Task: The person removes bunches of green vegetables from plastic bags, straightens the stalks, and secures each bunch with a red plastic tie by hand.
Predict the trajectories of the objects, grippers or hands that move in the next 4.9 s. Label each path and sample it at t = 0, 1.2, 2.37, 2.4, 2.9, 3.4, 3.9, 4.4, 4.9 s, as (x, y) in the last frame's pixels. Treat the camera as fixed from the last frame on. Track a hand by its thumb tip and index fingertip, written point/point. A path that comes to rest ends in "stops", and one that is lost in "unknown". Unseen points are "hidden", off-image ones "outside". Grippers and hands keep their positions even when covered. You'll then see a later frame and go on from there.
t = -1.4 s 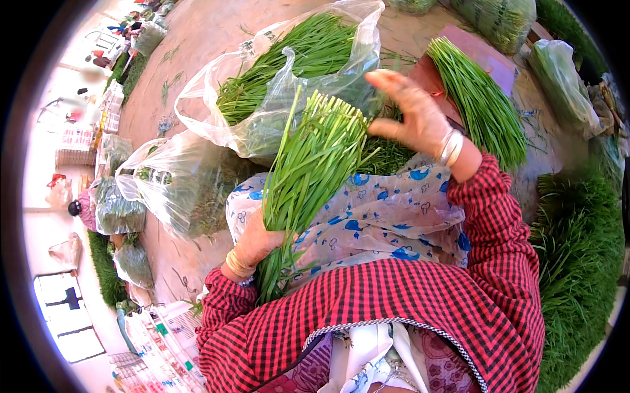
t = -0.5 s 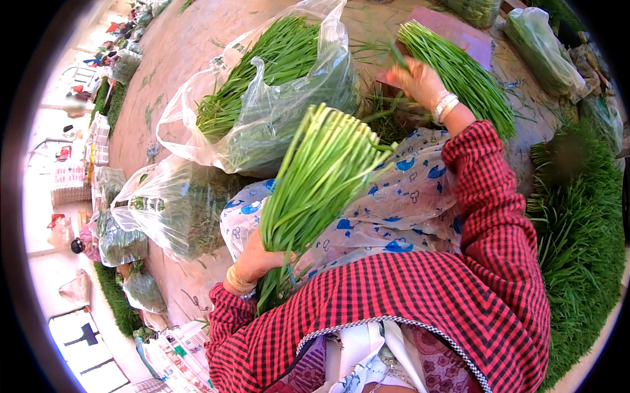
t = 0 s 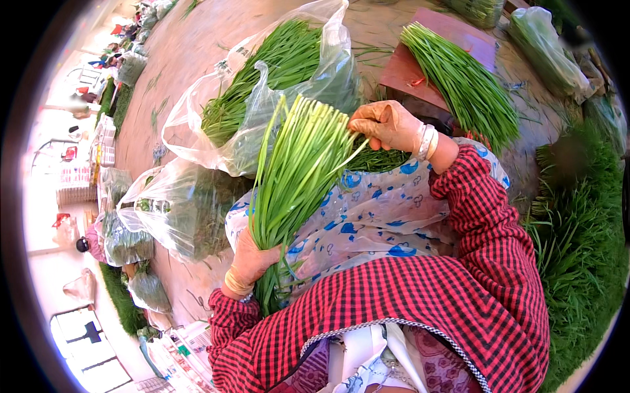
handful of green chives: (293, 182) (292, 220) (302, 218) (303, 218) (295, 213) (297, 216) (292, 210) (303, 205) (278, 178)
left hand: (285, 248)/(283, 215) (261, 241)/(277, 208) (265, 243)/(279, 218) (266, 243)/(279, 217) (262, 241)/(268, 211) (264, 241)/(276, 209) (258, 238)/(266, 204) (276, 239)/(269, 202) (281, 238)/(282, 207)
right hand: (354, 125)/(355, 131) (349, 181)/(346, 175) (402, 130)/(404, 116) (393, 135)/(393, 121) (378, 131)/(377, 124) (361, 170)/(359, 166) (352, 186)/(350, 168) (360, 144)/(360, 150) (380, 137)/(377, 130)

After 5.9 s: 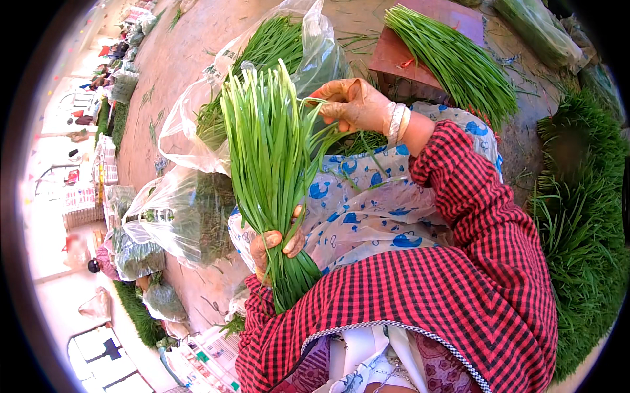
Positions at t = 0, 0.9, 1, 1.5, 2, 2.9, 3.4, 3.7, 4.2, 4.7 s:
handful of green chives: (271, 172) (278, 138) (307, 111) (388, 85) (332, 167) (346, 202) (337, 179) (265, 158) (314, 137) (273, 162)
left hand: (273, 236)/(294, 204) (304, 191)/(293, 159) (326, 169)/(298, 133) (336, 145)/(348, 113) (267, 137)/(288, 102) (312, 159)/(317, 128) (254, 120)/(270, 98) (172, 133)/(169, 113) (205, 106)/(194, 78) (175, 151)/(173, 123)
right hand: (319, 111)/(309, 101) (322, 157)/(304, 124) (308, 142)/(296, 119) (383, 110)/(364, 103) (340, 202)/(331, 128) (289, 186)/(252, 145) (300, 161)/(275, 91) (379, 128)/(376, 94) (340, 78)/(328, 33) (342, 159)/(347, 153)

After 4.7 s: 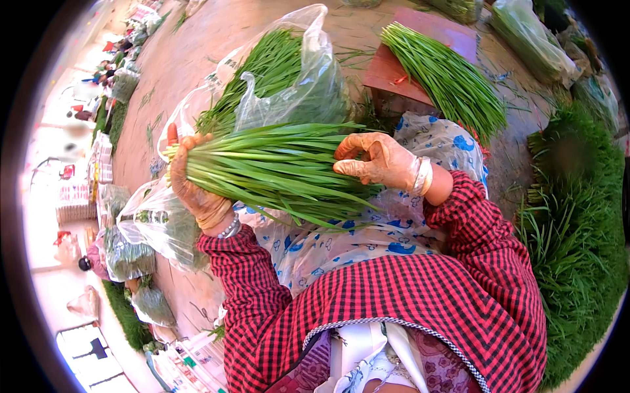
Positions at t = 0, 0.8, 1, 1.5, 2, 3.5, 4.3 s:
handful of green chives: (271, 169) (264, 197) (251, 188) (329, 77) (460, 25) hidden hidden
red plastic tie: (402, 81) (402, 81) (402, 81) (402, 81) (402, 81) (400, 103) (382, 95)
left hand: (178, 152)/(177, 126) (190, 166)/(181, 139) (180, 160)/(169, 138) (340, 36)/outside outside (402, 105)/(397, 98) (372, 98)/(370, 99)
right hand: (335, 168)/(341, 164) (361, 135)/(359, 131) (366, 134)/(351, 104) (315, 128)/(319, 23) (447, 29)/(449, 3) (454, 55)/(458, 56) (440, 53)/(439, 52)

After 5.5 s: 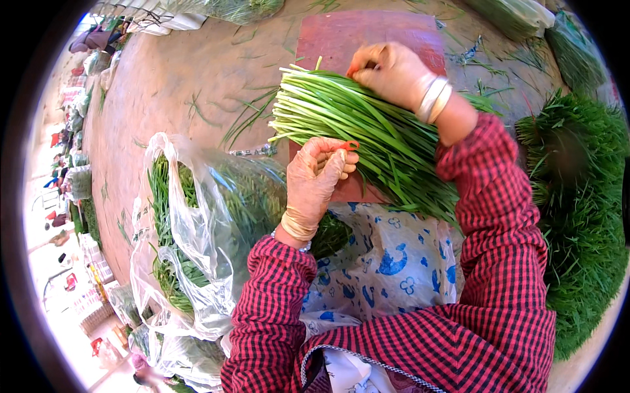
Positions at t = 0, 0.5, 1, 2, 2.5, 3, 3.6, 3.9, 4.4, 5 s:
large bunch of green chives: (369, 133) (405, 141) (406, 136) (421, 136) (413, 130) (423, 134) (421, 135) (432, 108) (533, 175) (400, 123)
red plastic tie: (351, 145) (344, 143) (343, 133) (380, 133) (386, 141) (384, 147) (381, 139) (396, 125) (430, 148) (363, 149)
left hand: (343, 151)/(346, 145) (338, 152)/(338, 150) (341, 138)/(338, 139) (286, 116)/(285, 97) (302, 152)/(302, 127) (377, 173)/(368, 103) (376, 181)/(357, 127) (411, 188)/(389, 129) (426, 189)/(409, 119) (356, 192)/(313, 140)
right hand: (356, 77)/(353, 77) (349, 134)/(342, 126) (351, 137)/(340, 108) (387, 104)/(382, 106) (396, 139)/(391, 141) (377, 175)/(379, 169) (386, 202)/(386, 197) (390, 230)/(413, 144) (394, 195)/(404, 148) (389, 208)/(385, 208)

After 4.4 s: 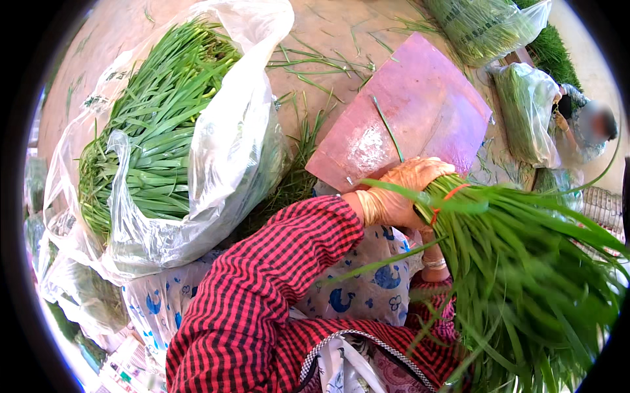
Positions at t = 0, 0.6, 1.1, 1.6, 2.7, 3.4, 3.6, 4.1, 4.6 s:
large bunch of green chives: (502, 251) (442, 167) stops
red plastic tie: (448, 196) (407, 167) stops
left hand: (431, 224)/(449, 169) (375, 196)/(373, 130) (366, 186)/(368, 175) (343, 217)/(335, 213) (333, 196)/(326, 211) (264, 230)/(250, 218) (307, 210)/(301, 194) (361, 183)/(369, 175) (354, 193)/(345, 184)
right hand: (403, 215)/(425, 183) (383, 223)/(374, 220) (393, 217)/(387, 212) (410, 190)/(404, 186) (404, 177)/(404, 175) stops

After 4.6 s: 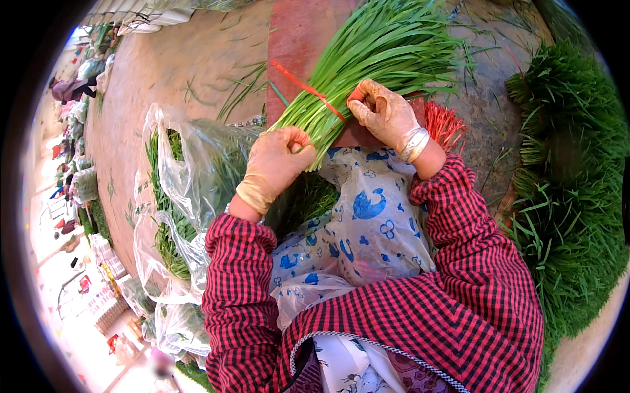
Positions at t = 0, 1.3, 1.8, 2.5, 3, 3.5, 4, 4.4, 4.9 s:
large bunch of green chives: (362, 71) (368, 65) (385, 71) (341, 65) (231, 36) (521, 88) (513, 331) (519, 345) (524, 337)
red plastic tie: (322, 97) (322, 95) (346, 120) (322, 105) hidden hidden hidden hidden hidden
left hand: (309, 148)/(303, 146) (335, 140)/(294, 84) (356, 148)/(315, 81) (332, 115)/(325, 91) (248, 114)/(244, 77) (441, 209)/(463, 159) (362, 148)/(369, 118) (272, 122)/(281, 98) (207, 149)/(220, 128)
right hand: (350, 105)/(356, 101) (354, 150)/(336, 125) (359, 113)/(358, 137) (397, 72)/(392, 83) (281, 152)/outside (498, 211)/(555, 172) (523, 320)/(526, 325) (528, 346)/(520, 352) (538, 328)/(534, 338)

